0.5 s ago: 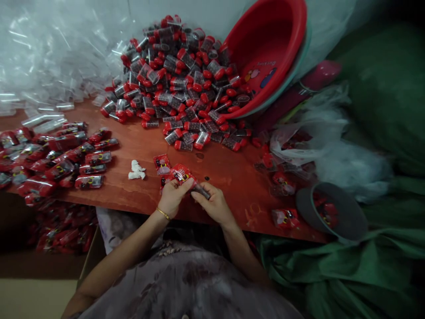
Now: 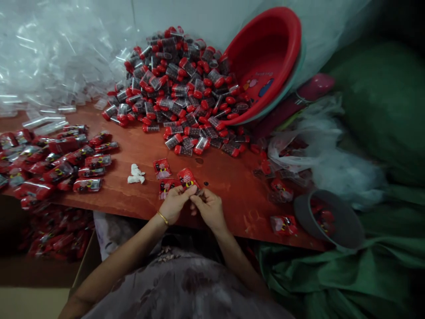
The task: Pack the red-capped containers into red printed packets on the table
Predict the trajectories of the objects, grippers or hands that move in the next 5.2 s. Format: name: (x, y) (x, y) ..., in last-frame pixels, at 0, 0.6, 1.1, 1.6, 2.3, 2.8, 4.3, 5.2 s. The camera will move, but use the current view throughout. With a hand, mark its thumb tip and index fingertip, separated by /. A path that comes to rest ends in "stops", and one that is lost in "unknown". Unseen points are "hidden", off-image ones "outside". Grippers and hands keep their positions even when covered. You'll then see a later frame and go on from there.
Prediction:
red-capped clear container: hidden (220, 158) (217, 184) (221, 181) (221, 181) (218, 181) (213, 192) (201, 204)
red printed packet: hidden (187, 192) (188, 187) (183, 176) (185, 180) (183, 181) (183, 185) (186, 190)
left hand: (197, 186)/(195, 194) (103, 153)/(113, 154) (189, 186)/(192, 184) (184, 175)/(187, 177) (186, 180)/(186, 187) (186, 180)/(181, 183) (184, 179)/(181, 187) (189, 184)/(187, 193)
right hand: (190, 195)/(194, 202) (222, 165)/(217, 155) (214, 189)/(211, 183) (192, 183)/(187, 181) (192, 185)/(188, 186) (208, 177)/(213, 176) (217, 196)/(212, 190) (205, 199)/(200, 200)

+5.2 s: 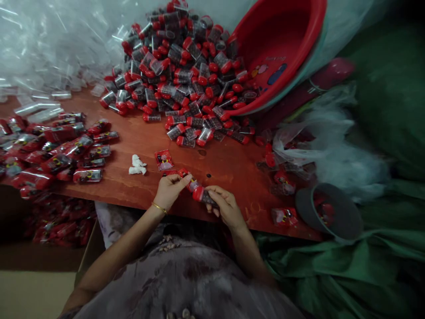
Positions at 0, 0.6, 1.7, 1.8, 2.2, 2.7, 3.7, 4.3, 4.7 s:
red-capped clear container: (205, 196) (195, 177) (132, 148) hidden hidden hidden hidden hidden hidden
red printed packet: (189, 182) (188, 168) (131, 147) hidden hidden hidden hidden hidden hidden
red-capped clear container: hidden hidden hidden (202, 137) (207, 174) (209, 177) (209, 176) (225, 171) (225, 171)
red printed packet: hidden hidden (171, 183) (171, 183) (171, 183) (177, 175) (179, 169) (186, 164) (185, 168)
left hand: (193, 176)/(189, 184) (195, 177)/(195, 179) (134, 148)/(142, 153) (92, 138)/(109, 140) (174, 177)/(173, 167) (182, 171)/(183, 169) (179, 169)/(180, 166) (181, 169)/(184, 162) (176, 163)/(177, 156)
right hand: (208, 191)/(202, 192) (203, 183)/(198, 180) (188, 148)/(190, 144) (197, 144)/(198, 133) (203, 177)/(209, 165) (204, 179)/(209, 168) (204, 179)/(210, 167) (187, 171)/(186, 169) (193, 164)/(196, 156)

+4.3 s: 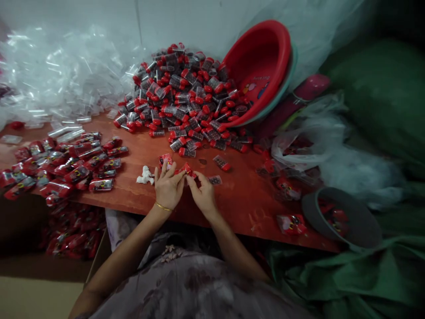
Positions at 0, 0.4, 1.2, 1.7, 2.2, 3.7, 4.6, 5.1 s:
red-capped clear container: (212, 181) (212, 181) (212, 181) (224, 179) (208, 201) (203, 192) (187, 178) (181, 178)
red printed packet: (187, 171) (186, 175) (189, 173) (188, 175) (188, 180) (188, 178) (181, 171) (181, 175)
left hand: (184, 177)/(186, 171) (179, 171)/(179, 165) (191, 177)/(188, 177) (187, 172)/(184, 177) (188, 176)/(186, 183) (199, 187)/(194, 183) (185, 175)/(188, 181) (176, 176)/(181, 189)
right hand: (189, 178)/(188, 176) (194, 172)/(197, 165) (193, 178)/(190, 186) (221, 182)/(223, 174) (200, 207)/(201, 196) (195, 196)/(199, 190) (191, 187)/(193, 186) (183, 185)/(189, 185)

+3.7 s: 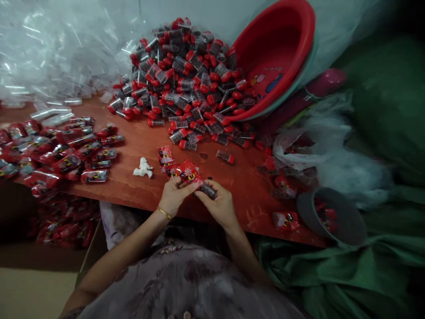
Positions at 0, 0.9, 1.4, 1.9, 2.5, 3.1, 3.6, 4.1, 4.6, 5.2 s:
red-capped clear container: (205, 188) (189, 174) (182, 173) hidden hidden hidden hidden hidden hidden hidden
red printed packet: (191, 174) (183, 166) (184, 171) hidden hidden hidden hidden hidden hidden hidden
red-capped clear container: (225, 157) (225, 157) (225, 157) (226, 158) (211, 174) (221, 175) (221, 175) (211, 182) (209, 181) (201, 195)
red printed packet: hidden hidden hidden (187, 170) (189, 168) (189, 168) (185, 174) (185, 174) (180, 175) (186, 181)
left hand: (201, 184)/(195, 178) (187, 170)/(189, 176) (178, 171)/(181, 184) unknown
right hand: (196, 192)/(199, 185) (192, 182)/(194, 182) (183, 180)/(189, 181) (204, 160)/(208, 154) (207, 176)/(211, 166) (197, 169)/(193, 172) (197, 172)/(192, 175) (215, 192)/(221, 179) (217, 186)/(212, 181) (212, 194)/(204, 193)

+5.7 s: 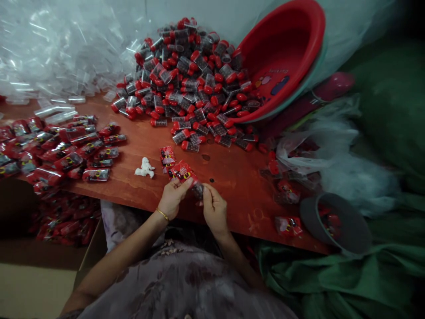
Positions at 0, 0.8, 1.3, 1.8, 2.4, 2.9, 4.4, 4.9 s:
red-capped clear container: (194, 185) (176, 169) hidden hidden hidden hidden hidden hidden
red printed packet: (186, 175) (174, 166) hidden hidden hidden hidden hidden hidden
red-capped clear container: hidden hidden (199, 156) (210, 176) (211, 177) (212, 177) (209, 200) (204, 202)
red printed packet: hidden hidden (179, 174) (179, 174) (179, 174) (181, 174) (191, 183) (187, 180)
left hand: (195, 179)/(193, 180) (182, 173)/(182, 174) (118, 151)/(124, 149) (177, 176)/(180, 174) (165, 172)/(163, 162) (177, 174)/(179, 172) (190, 177)/(189, 182) (186, 177)/(185, 185)
right hand: (206, 188)/(199, 185) (182, 180)/(183, 175) (199, 162)/(196, 152) (206, 181)/(211, 170) (207, 180)/(212, 170) (209, 181)/(214, 172) (211, 199)/(204, 198) (209, 200)/(202, 202)

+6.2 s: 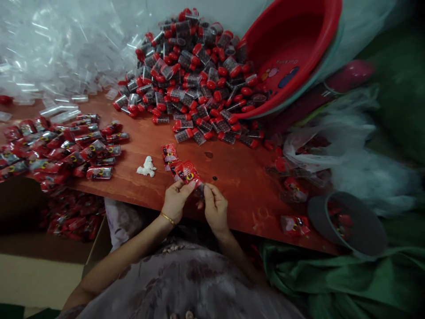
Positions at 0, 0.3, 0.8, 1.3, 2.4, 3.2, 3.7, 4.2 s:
red-capped clear container: (195, 183) (189, 180) (185, 176) (179, 175) (171, 171) hidden hidden hidden
red printed packet: (189, 174) (184, 173) (180, 171) (174, 172) (164, 167) hidden hidden hidden
red-capped clear container: hidden hidden hidden hidden hidden (200, 152) (212, 169) (214, 168)
left hand: (197, 183)/(195, 182) (194, 179)/(193, 182) (189, 178)/(190, 182) (185, 176)/(187, 181) (172, 171)/(177, 180) (98, 142)/(109, 141) (157, 169)/(154, 160) (176, 172)/(179, 169)
right hand: (206, 187)/(200, 187) (200, 185)/(195, 188) (196, 183)/(194, 185) (188, 182)/(187, 185) (177, 180)/(178, 181) (196, 160)/(192, 153) (210, 182)/(209, 174) (214, 180)/(213, 174)

